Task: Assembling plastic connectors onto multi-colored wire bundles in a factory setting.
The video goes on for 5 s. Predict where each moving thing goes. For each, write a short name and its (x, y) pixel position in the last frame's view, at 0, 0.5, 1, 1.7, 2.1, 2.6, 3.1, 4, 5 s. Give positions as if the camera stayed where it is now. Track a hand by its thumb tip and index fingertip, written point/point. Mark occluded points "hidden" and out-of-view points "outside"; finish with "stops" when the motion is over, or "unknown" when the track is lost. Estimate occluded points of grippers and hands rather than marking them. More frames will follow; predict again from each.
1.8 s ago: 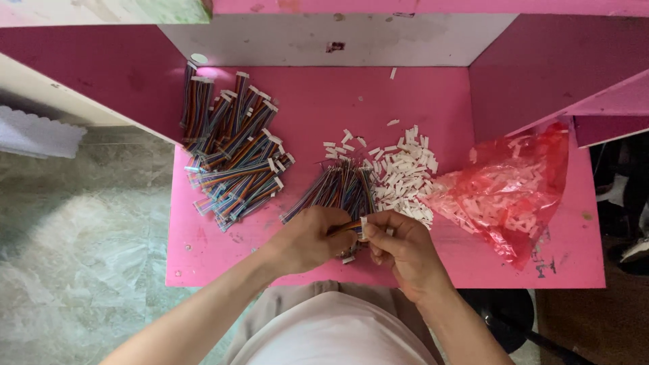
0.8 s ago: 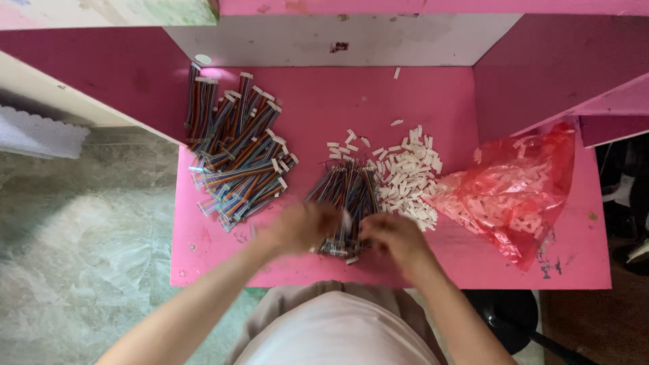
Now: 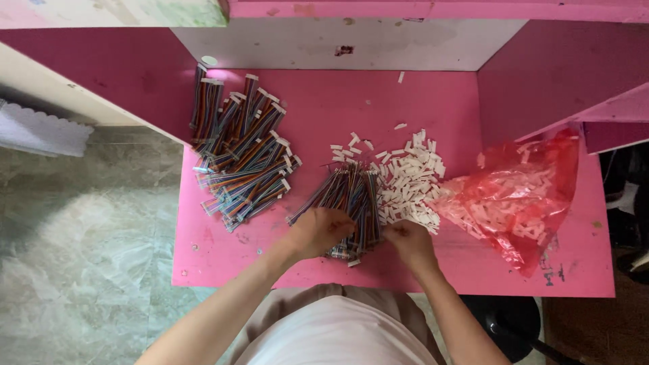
multi-colored wire bundle: (371, 208) (366, 208) (372, 184) (357, 252) (353, 255) (354, 257) (350, 249) (334, 264) (321, 263)
left hand: (348, 229)/(350, 230) (367, 230)/(366, 232) (380, 230)/(377, 241) (379, 230)/(376, 238) (389, 229)/(369, 249) (386, 234)/(371, 248) (377, 220)/(379, 225) (370, 250)/(379, 256) (363, 265)/(366, 273)
right hand: (383, 234)/(386, 231) (370, 232)/(377, 236) (368, 238)/(378, 254) (386, 200)/(376, 205) (396, 206)/(393, 221) (407, 198)/(407, 253) (401, 196)/(391, 225) (395, 248)/(381, 231) (396, 257)/(379, 238)

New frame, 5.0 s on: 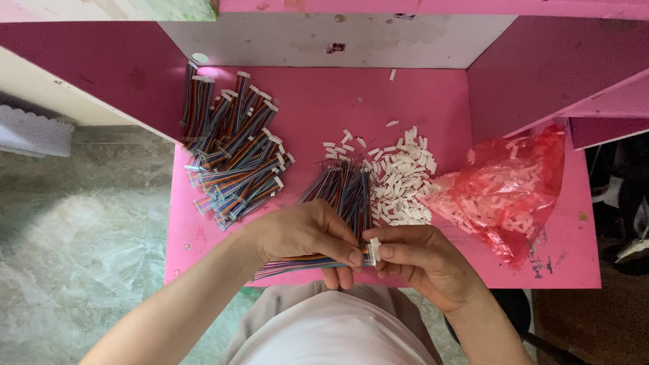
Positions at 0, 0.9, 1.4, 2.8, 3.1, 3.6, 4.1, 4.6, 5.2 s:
multi-colored wire bundle: (312, 262) (311, 260) (311, 263) (312, 265) (314, 265) (312, 265) (329, 261) (332, 271) (316, 270)
left hand: (354, 263)/(357, 270) (355, 260)/(358, 267) (350, 266)/(358, 272) (354, 268)/(355, 275) (358, 266)/(361, 271) (354, 267)/(357, 275) (369, 239)/(374, 246) (373, 243)/(379, 247) (360, 263)/(366, 271)
right hand: (388, 254)/(371, 235) (387, 252)/(370, 234) (388, 256)/(370, 238) (384, 264)/(369, 247) (385, 256)/(370, 242) (382, 263)/(367, 247) (387, 234)/(375, 246) (380, 223)/(370, 225) (387, 253)/(369, 239)

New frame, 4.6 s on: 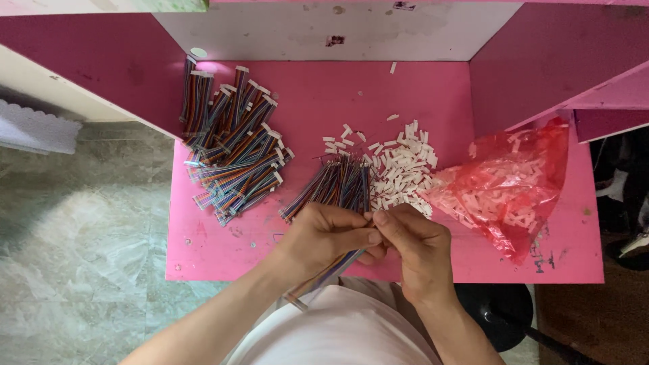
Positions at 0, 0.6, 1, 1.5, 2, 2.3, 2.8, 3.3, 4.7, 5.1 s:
multi-colored wire bundle: (333, 267) (317, 265) (310, 262) (309, 258) (313, 256) (326, 253) (345, 231) (314, 215) hidden hidden
white plastic connector: (379, 243) (376, 245) (376, 249) (373, 248) (367, 239) (362, 241) (366, 230) (334, 211) hidden hidden
multi-colored wire bundle: hidden hidden hidden hidden hidden hidden hidden hidden (355, 184) (370, 183)
handful of white connectors: hidden hidden hidden hidden hidden hidden hidden hidden (421, 202) (427, 216)
left hand: (374, 238)/(380, 242) (361, 259)/(367, 267) (358, 261)/(361, 268) (356, 258)/(359, 264) (360, 251)/(358, 263) (349, 253)/(341, 268) (348, 242)/(343, 256) (324, 216)/(321, 228) (360, 222)/(363, 220) (385, 222)/(382, 216)
right hand: (382, 219)/(371, 221) (389, 249)/(371, 235) (391, 252)/(372, 235) (384, 253)/(373, 239) (370, 249)/(364, 234) (363, 252)/(358, 241) (374, 237)/(368, 221) (377, 221)/(374, 216) (424, 182)/(419, 184) (420, 187)/(413, 194)

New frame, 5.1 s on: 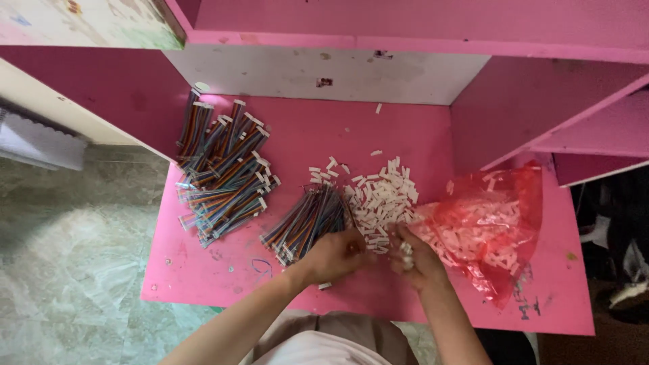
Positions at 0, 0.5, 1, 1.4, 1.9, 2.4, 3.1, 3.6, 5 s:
multi-colored wire bundle: (351, 218) (341, 234) (349, 248) (337, 252) (327, 275) (316, 320) (317, 313) (313, 309) (305, 298)
handful of white connectors: (407, 254) (374, 294) (375, 310) (372, 304) (369, 322) (384, 286) (389, 284) (388, 272) (369, 286)
left hand: (363, 258)/(361, 251) (341, 269)/(351, 259) (341, 285)/(348, 282) (337, 275)/(343, 285) (320, 229)/(336, 224) (349, 296)/(355, 299) (348, 290)/(354, 295) (347, 281)/(358, 287) (335, 280)/(344, 284)
right hand: (401, 224)/(395, 231) (355, 272)/(348, 272) (360, 280)/(351, 282) (346, 304)/(348, 313) (338, 334)/(336, 340) (359, 276)/(352, 273) (360, 273)/(353, 270) (362, 261)/(356, 258) (358, 261)/(346, 254)

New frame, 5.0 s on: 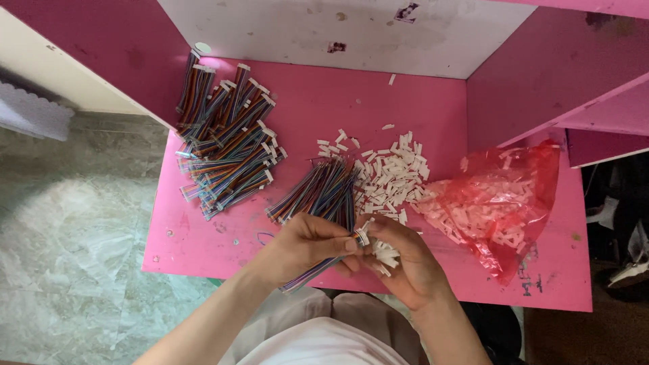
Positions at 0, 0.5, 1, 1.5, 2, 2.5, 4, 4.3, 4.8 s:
multi-colored wire bundle: (320, 265) (318, 261) (329, 248) (324, 250) (323, 221) (319, 217) (317, 222) stops
handful of white connectors: (385, 254) (392, 264) (393, 264) (398, 260) (406, 225) (412, 223) (414, 228) stops
white plastic connector: (365, 232) (365, 236) (366, 235) (371, 235) (383, 201) (383, 201) (383, 207) (381, 207) (377, 208)
left hand: (353, 247)/(361, 251) (351, 246)/(361, 247) (351, 240)/(356, 249) (359, 241)/(364, 244) (368, 211)/(371, 214) (368, 212)/(373, 211) (365, 216)/(370, 219) (364, 216)/(369, 219) (362, 221)/(366, 221)
right hand: (374, 229)/(361, 222) (376, 236)/(364, 225) (375, 239)/(371, 232) (376, 239)/(368, 230) (386, 203)/(373, 192) (394, 202)/(382, 190) (395, 208)/(385, 194) (393, 208)/(381, 194) (388, 209)/(378, 195)

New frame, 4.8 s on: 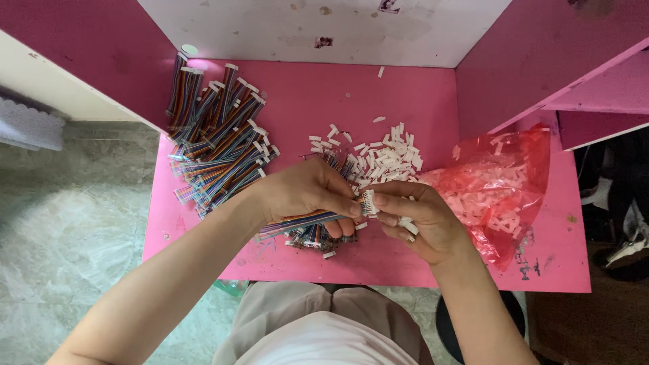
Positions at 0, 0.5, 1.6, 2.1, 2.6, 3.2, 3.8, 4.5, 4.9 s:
multi-colored wire bundle: (309, 219) (306, 223) (343, 214) (285, 176) hidden hidden hidden hidden hidden
handful of white connectors: (407, 225) (402, 232) (391, 216) hidden hidden hidden (382, 260) (380, 251) (379, 268)
white plastic connector: (370, 203) (364, 209) (362, 214) (306, 170) hidden hidden hidden hidden hidden
multi-colored wire bundle: hidden hidden hidden hidden (346, 208) (347, 209) (352, 198) (340, 203) (339, 221)
left hand: (355, 215)/(359, 216) (353, 219)/(355, 219) (345, 224)/(341, 236) (294, 182)/(297, 180) (336, 231)/(332, 229) (309, 222)/(295, 212) (333, 211)/(350, 219) (348, 219)/(358, 217) (328, 184)/(344, 179)
right hand: (382, 203)/(371, 190) (372, 210)/(368, 201) (365, 216)/(364, 206) (365, 206)/(367, 222) (354, 236)/(359, 235) (354, 218)/(355, 228) (354, 231)/(364, 248) (355, 258)/(352, 262) (352, 277)/(347, 282)

